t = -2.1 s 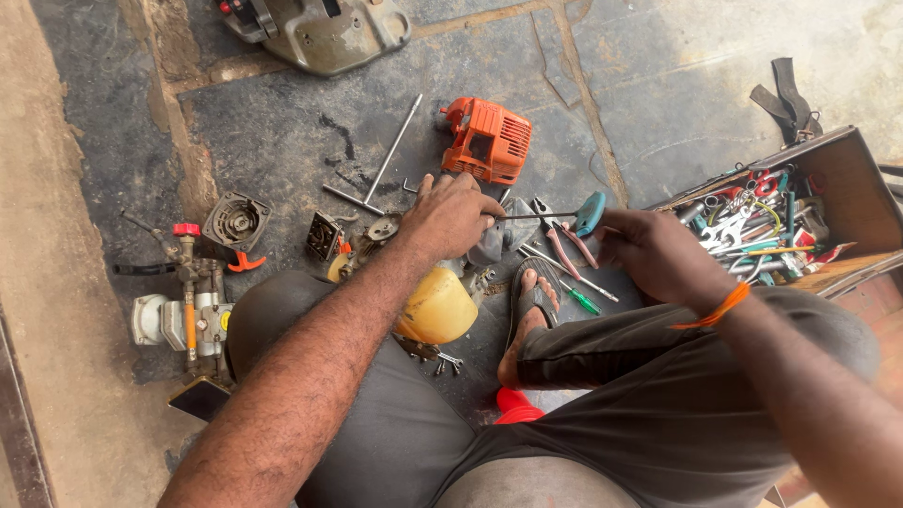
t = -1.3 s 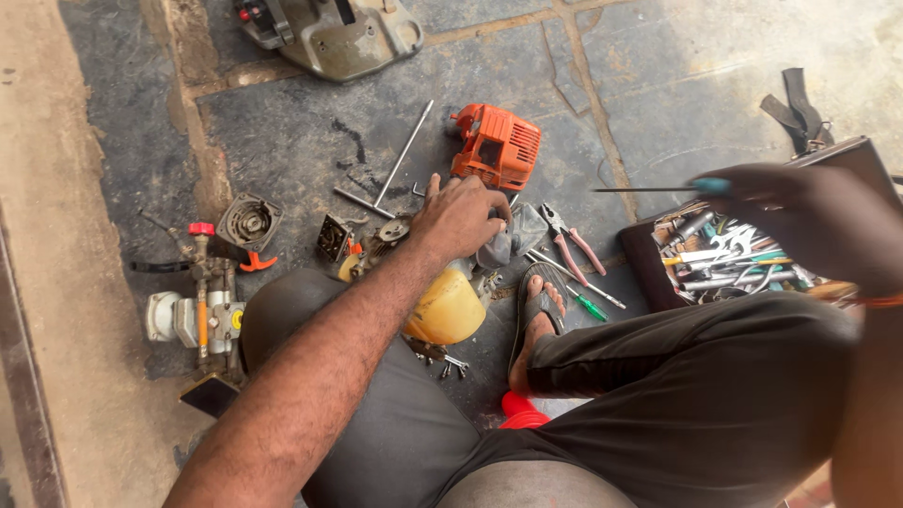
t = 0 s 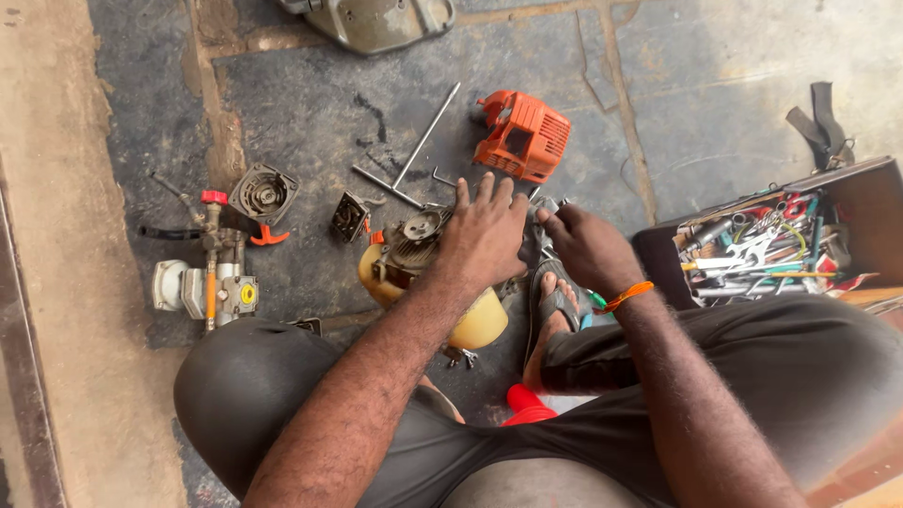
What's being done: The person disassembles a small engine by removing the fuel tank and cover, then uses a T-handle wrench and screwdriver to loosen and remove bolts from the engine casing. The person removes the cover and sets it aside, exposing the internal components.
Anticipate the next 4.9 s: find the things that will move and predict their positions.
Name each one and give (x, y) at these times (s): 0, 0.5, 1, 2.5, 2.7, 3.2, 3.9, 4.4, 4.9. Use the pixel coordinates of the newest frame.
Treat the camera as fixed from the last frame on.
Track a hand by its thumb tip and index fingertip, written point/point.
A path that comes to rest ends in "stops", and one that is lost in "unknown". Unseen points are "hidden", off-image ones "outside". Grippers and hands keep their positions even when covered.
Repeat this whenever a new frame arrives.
black muffler: (531, 243) (532, 242) (530, 242) (558, 203) (570, 193) (557, 187) (549, 186) (563, 181) (568, 179)
silver heat shield plate: hidden hidden hidden (494, 217) (495, 192) (488, 159) (422, 125) (301, 172) (320, 137)
small engine with yellow fuel tank: (426, 268) (426, 268) (428, 266) (452, 267) stops
left hand: (516, 268)/(514, 198) (518, 265)/(513, 198) (515, 266)/(514, 199) (482, 194)/(468, 203) (468, 166)/(466, 181) (446, 143)/(453, 158) (374, 126)/(386, 127) (273, 181)/(279, 176) (300, 191)/(305, 193)
right hand: (542, 212)/(558, 231) (540, 221)/(542, 230) (539, 221)/(545, 221) (580, 173)/(549, 182) (598, 169)/(554, 171) (593, 161)/(547, 159) (582, 156)/(532, 151) (591, 145)/(558, 152) (594, 147)/(562, 156)

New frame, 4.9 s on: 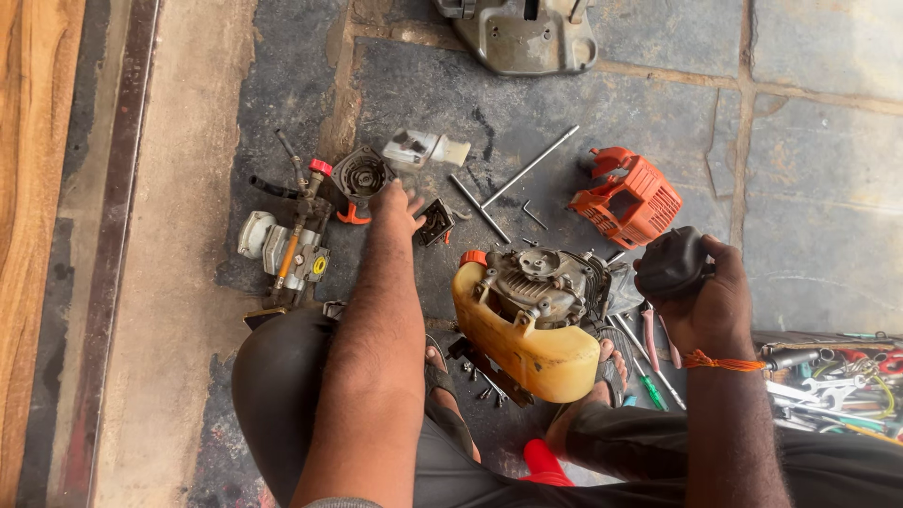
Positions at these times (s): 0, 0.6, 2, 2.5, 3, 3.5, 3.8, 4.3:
black muffler: (672, 264) (629, 212) (403, 245) (398, 253) (393, 260) stops
small engine with yellow fuel tank: (533, 313) (533, 313) (533, 313) (533, 313) (533, 313) (538, 314) (534, 318) (512, 349)
left hand: (395, 183)/(397, 184) (575, 151)/(553, 144) (382, 223)/(384, 234) (375, 229)/(366, 246) (594, 269)/(524, 195) (564, 307)/(526, 221) (542, 309)/(513, 230) (484, 377)/(459, 273)
right hand: (711, 241)/(670, 236) (613, 210)/(639, 152) (747, 309)/(763, 246) (719, 319)/(730, 256) (719, 271)/(690, 238) (607, 308)/(557, 312) (616, 303)/(563, 297) (602, 310)/(529, 293)

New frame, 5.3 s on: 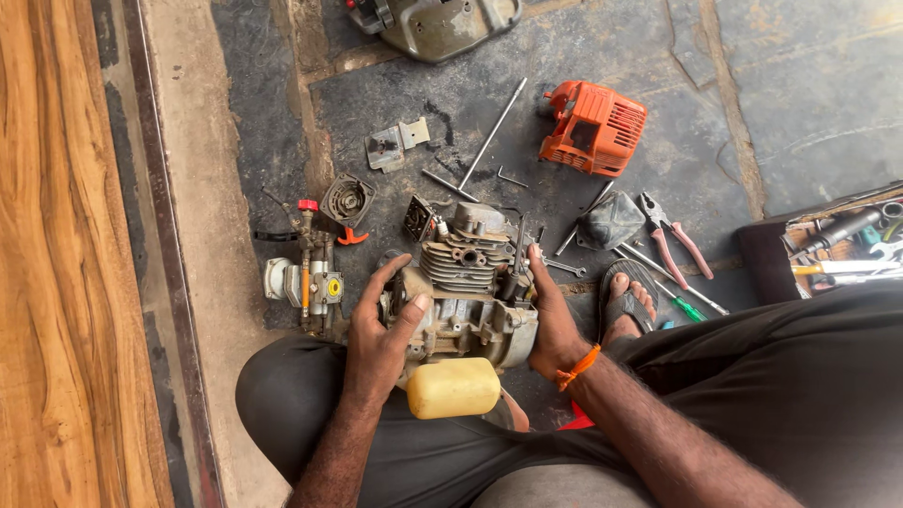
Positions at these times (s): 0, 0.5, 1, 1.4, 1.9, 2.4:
small engine with yellow fuel tank: (463, 308) (470, 308) (472, 309) (505, 290) (489, 281) (473, 283)
left hand: (425, 299)/(407, 259) (435, 297)/(414, 264) (437, 297)/(416, 265) (465, 298)/(436, 245) (426, 271)/(427, 241) (404, 253)/(436, 245)
right hand: (537, 248)/(488, 266) (537, 248)/(489, 270) (550, 243)/(487, 269) (557, 233)/(514, 239) (564, 218)/(513, 232) (563, 245)/(526, 245)

